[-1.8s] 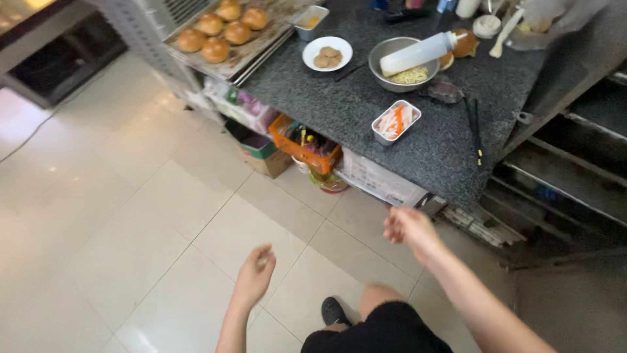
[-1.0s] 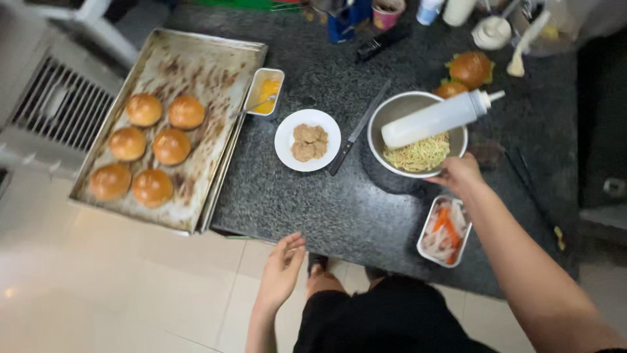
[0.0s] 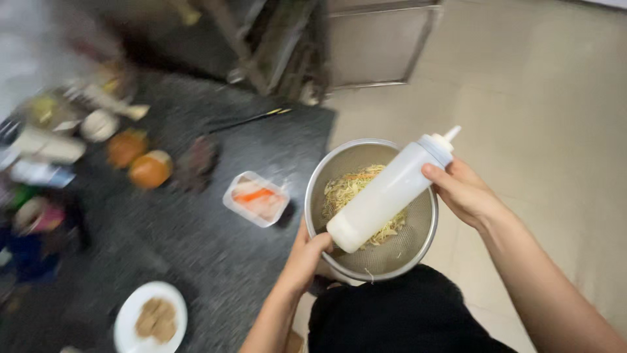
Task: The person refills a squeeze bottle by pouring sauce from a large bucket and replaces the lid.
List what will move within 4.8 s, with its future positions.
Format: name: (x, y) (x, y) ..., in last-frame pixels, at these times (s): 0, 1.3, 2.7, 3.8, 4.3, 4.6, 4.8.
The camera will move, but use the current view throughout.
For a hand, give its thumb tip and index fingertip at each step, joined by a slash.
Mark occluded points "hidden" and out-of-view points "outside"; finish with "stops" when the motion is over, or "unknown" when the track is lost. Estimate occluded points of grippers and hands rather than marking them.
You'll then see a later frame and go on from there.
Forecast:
metal strainer bowl of shredded cabbage: (371, 209) (512, 75) outside outside stops
translucent squeeze bottle: (386, 195) outside outside outside outside outside outside
white nozzle cap: (441, 144) outside outside outside outside outside outside
left hand: (329, 241)/(323, 207) (453, 106)/(458, 104) outside outside outside outside outside
right hand: (424, 166)/(417, 149) outside outside outside outside outside outside

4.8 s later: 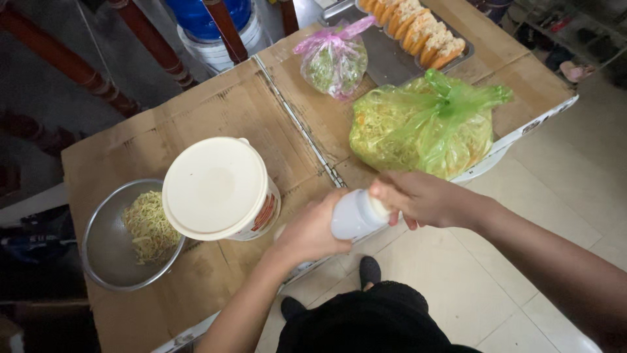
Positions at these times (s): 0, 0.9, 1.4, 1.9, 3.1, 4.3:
translucent squeeze bottle: (351, 217) (340, 217) (344, 213) (345, 206) (328, 160) (320, 127)
white nozzle cap: (380, 203) (373, 202) (375, 199) hidden (344, 108) (316, 86)
left hand: (352, 249)/(353, 197) (342, 244)/(342, 196) (348, 240)/(348, 193) (357, 233)/(351, 190) (336, 206)/(304, 166) (241, 79)/(252, 67)
right hand: (367, 199)/(370, 189) (374, 219)/(365, 179) (383, 237)/(360, 191) (388, 205)/(363, 198) (342, 104)/(342, 88) (290, 162)/(298, 138)

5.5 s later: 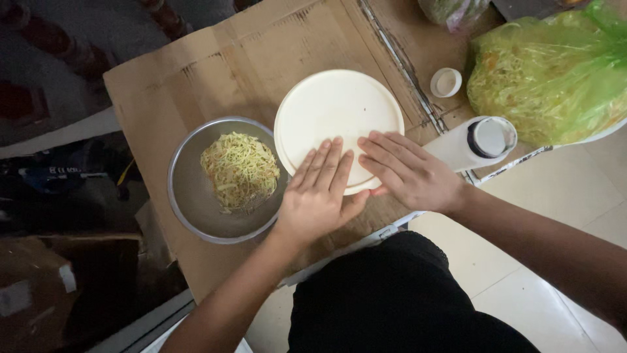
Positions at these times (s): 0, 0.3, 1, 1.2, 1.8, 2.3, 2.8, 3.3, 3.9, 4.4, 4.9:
cream plastic sauce bucket: (338, 142) (338, 142) (338, 142) (338, 142) (302, 134) (279, 173) (332, 280) (326, 304) (324, 323) (340, 330) (328, 304)
round cream bucket lid: (339, 129) (345, 125) (333, 107) (269, 72) (241, 97) (177, 189) stops
left hand: (365, 189)/(347, 153) (364, 195)/(349, 156) (354, 143)/(343, 125) (235, 49)/(249, 72) (203, 94)/(216, 91) (226, 179)/(251, 190) (275, 257)/(289, 286) (271, 283)/(286, 303) (279, 315)/(301, 338) (286, 312)/(313, 331) (280, 297)/(303, 311)
right hand: (370, 191)/(363, 153) (368, 193)/(370, 161) (360, 147)/(371, 109) (366, 136)/(388, 89) (368, 122)/(369, 107) (311, 102)/(314, 104) (376, 180)/(365, 183) (369, 194)/(362, 197) (358, 223)/(347, 229) (368, 218)/(363, 227) (368, 215)/(360, 215)

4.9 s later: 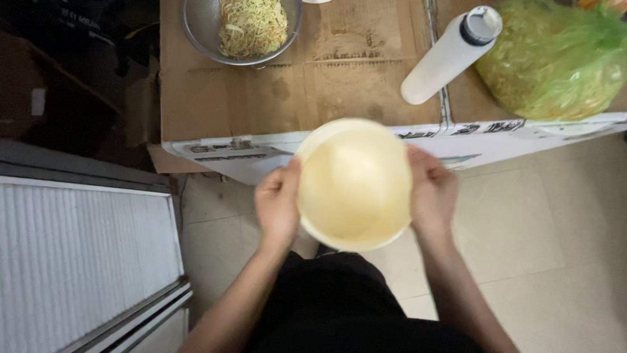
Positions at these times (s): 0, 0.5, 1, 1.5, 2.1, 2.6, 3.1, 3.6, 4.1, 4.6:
cream plastic sauce bucket: (354, 184) (360, 190) (351, 197) (374, 183) (354, 201) (359, 190) (358, 181) (327, 153) (316, 146) (413, 146)
left hand: (294, 165)/(302, 190) (303, 173)/(304, 202) (292, 177)/(303, 204) (315, 163)/(315, 195) (292, 166)/(303, 195) (294, 170)/(302, 199) (299, 161)/(293, 197) (271, 135)/(263, 169) (267, 186)/(252, 165) (329, 189)/(317, 155)
right hand: (413, 155)/(400, 154) (413, 155)/(395, 156) (411, 162)/(399, 164) (436, 155)/(419, 164) (414, 168)/(402, 165) (421, 159)/(405, 154) (418, 148)/(402, 143) (391, 119)/(374, 131) (384, 147)/(370, 106) (488, 191)/(491, 128)

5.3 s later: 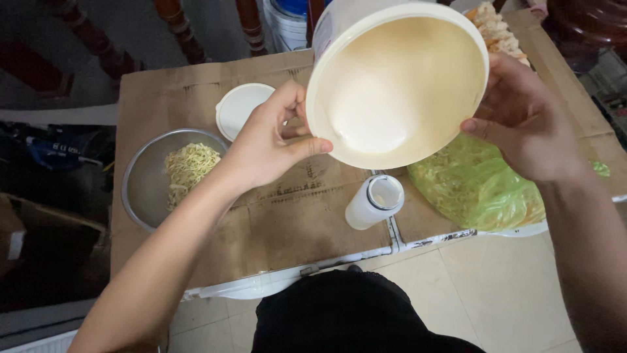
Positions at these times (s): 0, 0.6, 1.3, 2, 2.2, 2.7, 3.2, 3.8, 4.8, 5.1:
cream plastic sauce bucket: (396, 83) (402, 77) (402, 85) (406, 80) (406, 81) (409, 86) (410, 86) (409, 87) (415, 86) (417, 87)
left hand: (332, 148)/(309, 118) (330, 132)/(311, 107) (336, 133)/(319, 106) (338, 131)/(320, 105) (339, 132)/(322, 105) (342, 134)/(326, 107) (343, 134)/(327, 108) (344, 134)/(331, 106) stops
right hand: (458, 129)/(457, 70) (467, 122)/(471, 60) (466, 120)/(473, 69) (472, 119)/(477, 63) (469, 121)/(475, 65) (472, 121)/(480, 65) (473, 124)/(482, 69) (473, 124)/(481, 69) (481, 124)/(491, 68) (481, 123)/(490, 69)

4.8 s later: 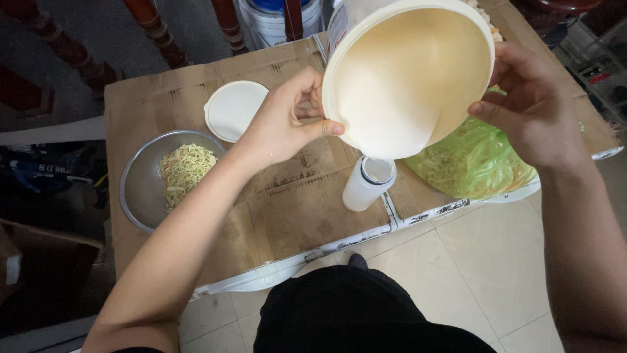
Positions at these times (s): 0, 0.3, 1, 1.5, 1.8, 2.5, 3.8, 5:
cream plastic sauce bucket: (408, 75) (409, 75) (408, 71) (409, 71) (406, 69) (397, 63) (376, 70) (319, 171)
left hand: (343, 129)/(324, 103) (344, 128)/(326, 102) (342, 127)/(325, 98) (343, 125)/(326, 98) (341, 124)/(323, 97) (338, 121)/(316, 94) (329, 114)/(314, 93) (248, 145)/(265, 156)
right hand: (473, 107)/(480, 51) (473, 106)/(479, 51) (475, 101)/(481, 46) (474, 100)/(483, 43) (472, 101)/(480, 45) (464, 90)/(466, 32) (445, 78)/(430, 36) (376, 122)/(355, 132)

